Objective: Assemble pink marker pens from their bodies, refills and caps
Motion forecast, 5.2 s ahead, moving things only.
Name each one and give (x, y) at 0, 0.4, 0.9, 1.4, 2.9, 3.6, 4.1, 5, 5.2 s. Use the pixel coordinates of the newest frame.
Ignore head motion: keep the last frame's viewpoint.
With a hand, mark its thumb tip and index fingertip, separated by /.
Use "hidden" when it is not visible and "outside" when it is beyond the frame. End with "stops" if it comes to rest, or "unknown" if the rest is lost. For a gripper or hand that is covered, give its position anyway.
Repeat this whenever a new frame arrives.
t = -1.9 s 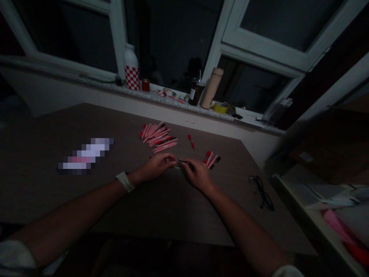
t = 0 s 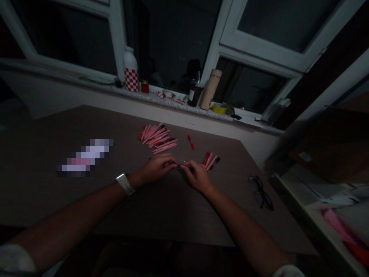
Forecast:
left hand: (176, 166)/(177, 165) (176, 164)/(176, 164) (177, 166)/(176, 166) (179, 168)/(173, 168) (170, 157)/(170, 158) (177, 160)/(178, 158) (177, 156)/(176, 157) (175, 158)/(179, 155) (176, 160)/(179, 156)
right hand: (181, 168)/(180, 166) (181, 168)/(179, 167) (179, 169)/(179, 169) (177, 171)/(175, 168) (187, 163)/(186, 162) (186, 158)/(186, 157) (181, 161)/(181, 160) (186, 160)/(183, 159) (185, 163)/(181, 160)

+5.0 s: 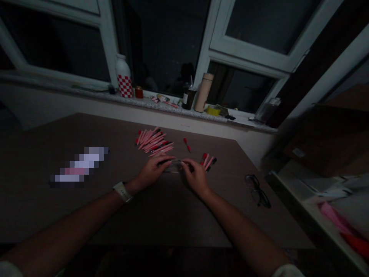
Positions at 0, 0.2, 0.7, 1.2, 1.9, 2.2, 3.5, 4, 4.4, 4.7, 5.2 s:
black pen body: (176, 161) (175, 162) (165, 162) (168, 162) (190, 160) (189, 160) (184, 166) (188, 163) (189, 163) hidden hidden
dark ink refill: (171, 172) (171, 172) (171, 172) (171, 172) (171, 172) (172, 175) (172, 164) (188, 153) (187, 154) (182, 158) (181, 158)
clear pen refill: (169, 165) (169, 165) (169, 165) (169, 165) (169, 165) (169, 165) (169, 165) (169, 165) (169, 164) (166, 154) (167, 153)
left hand: (172, 162)/(176, 158) (172, 163)/(175, 160) (173, 165)/(171, 158) (173, 163)/(172, 160) (170, 172)/(168, 169) (168, 171)/(167, 171) (169, 162)/(168, 154) (165, 166)/(166, 162) (165, 164)/(165, 163) (162, 154)/(163, 153) (162, 153)/(163, 152)
right hand: (183, 163)/(180, 162) (181, 166)/(178, 164) (180, 167)/(176, 158) (176, 171)/(175, 155) (185, 162)/(186, 158) (187, 161)/(186, 158) (179, 168)/(176, 165) (183, 164)/(185, 161) (186, 164)/(186, 156) (186, 167)/(182, 159) (187, 166)/(182, 160)

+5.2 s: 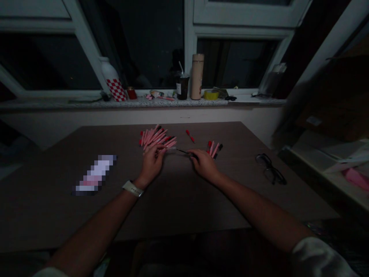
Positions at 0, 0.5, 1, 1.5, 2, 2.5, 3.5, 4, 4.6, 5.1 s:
dark ink refill: (183, 152) (185, 151) (182, 155) (178, 159) (177, 158) (177, 157) (177, 163) (179, 161) (178, 160) (179, 147)
clear pen refill: (170, 148) (174, 152) (177, 155) (176, 161) (176, 160) (176, 160) hidden hidden hidden (177, 150)
left hand: (165, 149)/(166, 148) (163, 148)/(164, 147) (167, 151)/(168, 150) (173, 155)/(170, 161) (171, 154)/(171, 159) (172, 155)/(172, 161) (176, 159)/(174, 159) (174, 160)/(172, 163) (171, 160)/(171, 163) (162, 148)/(165, 154)
right hand: (192, 158)/(187, 152) (193, 158)/(188, 152) (191, 160)/(185, 154) (185, 163)/(181, 157) (185, 162)/(180, 159) (183, 159)/(182, 159) (183, 163)/(181, 163) (183, 165)/(180, 163) (181, 165)/(179, 165) (184, 151)/(182, 159)

